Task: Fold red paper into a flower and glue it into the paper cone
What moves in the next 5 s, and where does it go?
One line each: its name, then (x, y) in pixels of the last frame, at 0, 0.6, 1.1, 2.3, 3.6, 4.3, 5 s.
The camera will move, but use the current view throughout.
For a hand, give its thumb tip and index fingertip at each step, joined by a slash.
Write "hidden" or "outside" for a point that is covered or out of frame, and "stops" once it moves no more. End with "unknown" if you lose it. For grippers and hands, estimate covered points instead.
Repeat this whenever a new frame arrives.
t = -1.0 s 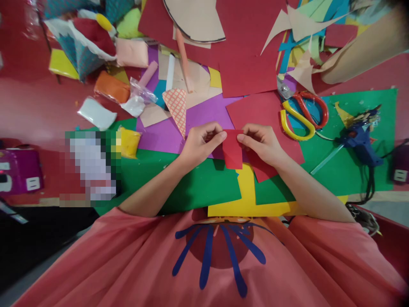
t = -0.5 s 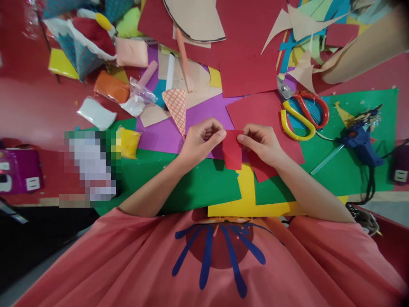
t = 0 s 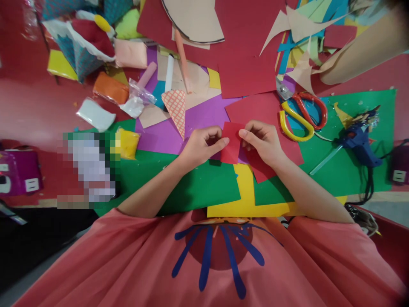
small red folded paper: (231, 142) (233, 137) (234, 134) (235, 129) (237, 125) (241, 119) (239, 123)
left hand: (229, 139)/(214, 145) (227, 132)/(217, 140) (234, 132)/(215, 145) (234, 136)/(218, 145) (237, 134)/(225, 146) (238, 133)/(224, 146) (237, 136)/(221, 149)
right hand: (239, 130)/(245, 140) (236, 133)/(243, 142) (239, 129)/(243, 140) (242, 126)/(245, 136) (231, 142)/(232, 144) (236, 136)/(242, 146) (254, 117)/(241, 135)

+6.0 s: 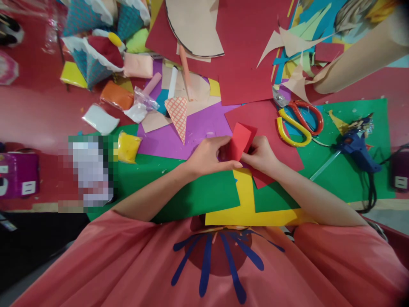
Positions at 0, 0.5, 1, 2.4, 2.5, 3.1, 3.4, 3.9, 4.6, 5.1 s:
small red folded paper: (242, 142) (245, 145) (238, 131) (248, 144) (246, 147) (242, 152) (248, 141) (241, 150) (239, 144) (241, 141)
left hand: (246, 165)/(224, 154) (234, 146)/(230, 151) (231, 136)/(230, 130) (233, 141)/(234, 144) (234, 142)/(230, 141) (233, 148)/(226, 149) (233, 142)/(223, 146) (231, 148)/(227, 152) (235, 150)/(234, 149) (233, 142)/(233, 134)
right hand: (225, 153)/(244, 156) (232, 150)/(244, 154) (242, 131)/(241, 137) (239, 139)/(239, 140) (238, 142)/(237, 143) (236, 145)/(235, 149) (244, 132)/(244, 136) (234, 148)/(236, 149) (238, 141)/(239, 144) (236, 142)/(238, 144)

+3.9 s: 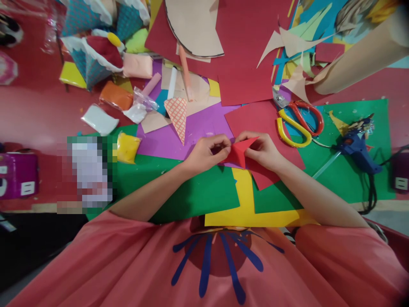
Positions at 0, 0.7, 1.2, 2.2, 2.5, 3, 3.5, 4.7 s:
small red folded paper: (241, 151) (239, 144) (241, 141) (239, 138) (239, 143) (240, 151) (236, 149) (235, 152)
left hand: (231, 148)/(226, 152) (235, 151)/(234, 150) (233, 143)/(233, 135) (229, 142)/(232, 134) (221, 143)/(229, 136) (221, 148)/(234, 144) (220, 147)/(231, 138) (227, 145)/(228, 150)
right hand: (234, 149)/(236, 150) (237, 142)/(239, 145) (236, 143)/(238, 145) (234, 142)/(235, 142) (256, 125)/(239, 133) (236, 141)/(237, 143) (236, 142)/(238, 141) (235, 146)/(235, 148)

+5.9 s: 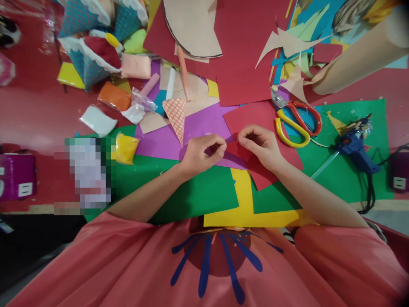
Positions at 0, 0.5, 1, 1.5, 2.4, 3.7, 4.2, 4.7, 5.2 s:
small red folded paper: (235, 148) (235, 149) (236, 143) (237, 139) (237, 140) (239, 145) (242, 147) (240, 150) (237, 142)
left hand: (223, 145)/(222, 152) (224, 147)/(223, 154) (225, 140)/(226, 142) (226, 142)/(228, 142) (228, 146)/(228, 146) (228, 152)/(233, 151) (230, 155)/(235, 154) (228, 150)/(231, 151) (223, 143)/(228, 144)
right hand: (238, 139)/(240, 143) (237, 140)/(240, 144) (243, 135)/(238, 132) (241, 134)/(240, 130) (239, 140)/(237, 128) (234, 144)/(235, 124) (235, 146)/(238, 147) (242, 136)/(236, 141) (250, 150)/(244, 137)

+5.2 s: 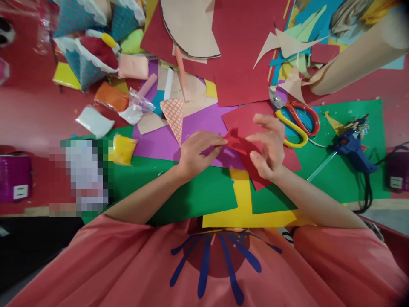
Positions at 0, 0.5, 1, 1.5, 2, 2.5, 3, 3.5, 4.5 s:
small red folded paper: (235, 142) (232, 139) (233, 137) (235, 140) (230, 140) (232, 141) (231, 145) (232, 154) (232, 148)
left hand: (222, 143)/(226, 145) (225, 145)/(226, 145) (222, 142)/(223, 143) (225, 147)/(222, 146) (223, 142)/(215, 138) (229, 141)/(224, 146) (230, 141)/(220, 152) (230, 153)/(221, 160) (225, 147)/(215, 157)
right hand: (248, 151)/(242, 137) (233, 151)/(234, 147) (244, 141)/(241, 140) (246, 143)/(244, 137) (231, 148)/(235, 144) (233, 145)/(240, 149) (231, 146)/(240, 151) (229, 152)/(234, 155) (229, 149)/(241, 155)

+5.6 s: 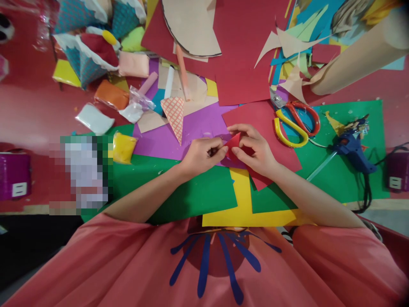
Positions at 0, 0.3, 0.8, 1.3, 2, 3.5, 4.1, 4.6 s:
small red folded paper: (233, 146) (233, 146) (233, 147) (229, 142) (230, 151) (226, 150) (225, 151) (226, 154)
left hand: (227, 147)/(213, 157) (227, 145)/(215, 156) (229, 144)/(220, 153) (230, 150)/(218, 159) (226, 147)/(222, 154) (221, 145)/(218, 156) (220, 144)/(218, 153) (218, 147)/(214, 156)
right hand: (232, 148)/(242, 156) (232, 144)/(240, 152) (236, 140)/(239, 148) (234, 143)/(235, 148) (231, 153)/(228, 154) (231, 147)/(232, 154) (232, 148)/(232, 155) (233, 150)/(238, 159)

